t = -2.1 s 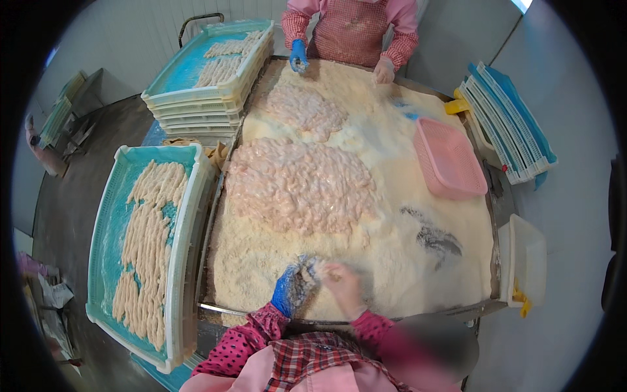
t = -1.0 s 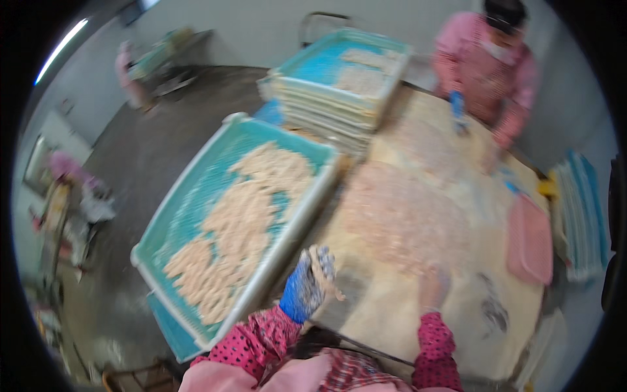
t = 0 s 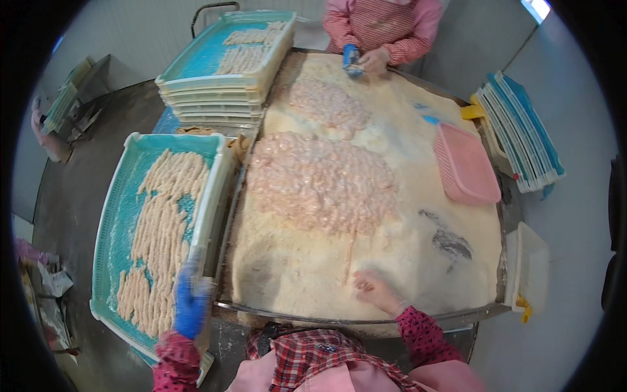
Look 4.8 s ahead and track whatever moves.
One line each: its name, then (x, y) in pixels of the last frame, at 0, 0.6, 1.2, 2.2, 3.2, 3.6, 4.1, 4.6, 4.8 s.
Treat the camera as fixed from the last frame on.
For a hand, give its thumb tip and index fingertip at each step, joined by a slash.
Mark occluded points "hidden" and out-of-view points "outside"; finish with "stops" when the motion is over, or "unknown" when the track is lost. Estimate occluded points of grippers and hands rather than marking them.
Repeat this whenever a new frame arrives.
chicken strip: (350, 257) (344, 275) (340, 281) (302, 248) (116, 295) stops
chicken strip: hidden hidden hidden hidden (352, 269) (318, 261) (271, 249) (309, 268) (325, 271)
left hand: (210, 281)/(197, 252) (325, 285)/(332, 266) (329, 280)/(332, 273) (259, 225)/(273, 219) (243, 262)/(244, 239) (343, 269)/(348, 257) (269, 249)/(269, 239) (296, 254)/(308, 248) (304, 260)/(317, 251)
right hand: (361, 286)/(361, 281) (362, 287)/(365, 264) (360, 283)/(357, 273) (364, 239)/(362, 232) (369, 283)/(369, 260) (372, 272)/(376, 261) (331, 282)/(329, 276) (351, 278)/(349, 270) (339, 283)/(338, 274)

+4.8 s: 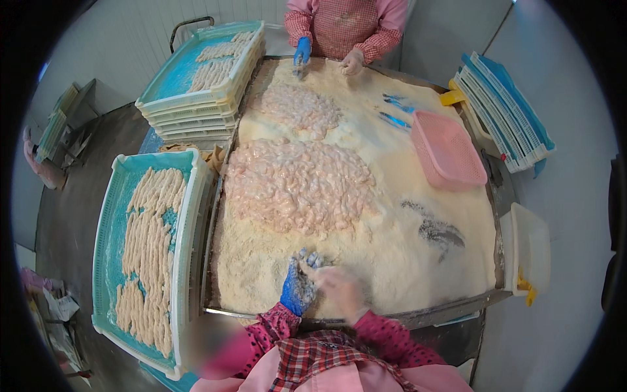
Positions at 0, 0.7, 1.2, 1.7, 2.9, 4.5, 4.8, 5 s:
chicken strip: (309, 270) (198, 223) (142, 192) (139, 192) (133, 194) stops
chicken strip: hidden hidden hidden (368, 209) hidden (283, 277) (125, 183) (122, 190)
left hand: (290, 261)/(303, 252) (286, 266)/(299, 250) (133, 185)/(140, 176) (129, 179)/(136, 175) (295, 266)/(299, 258) (276, 262)/(291, 270) (122, 179)/(128, 171) (113, 186)/(115, 182)
right hand: (324, 281)/(323, 273) (297, 280)/(289, 255) (355, 218)/(357, 210) (361, 218)/(363, 211) (368, 257)/(365, 246) (323, 199)/(328, 191) stops

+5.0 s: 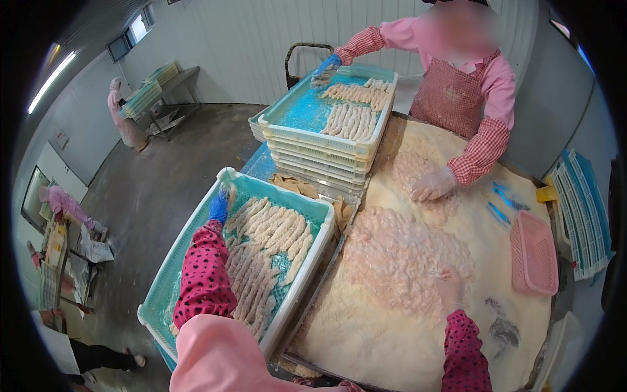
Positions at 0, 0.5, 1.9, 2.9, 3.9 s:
chicken strip: (231, 197) (246, 208) (246, 208) (246, 208) hidden
chicken strip: (438, 277) (394, 344) stops
left hand: (222, 188)/(225, 184) (281, 216)/(288, 206) outside outside outside
right hand: (436, 279)/(441, 273) (446, 341)/(446, 334) outside outside outside

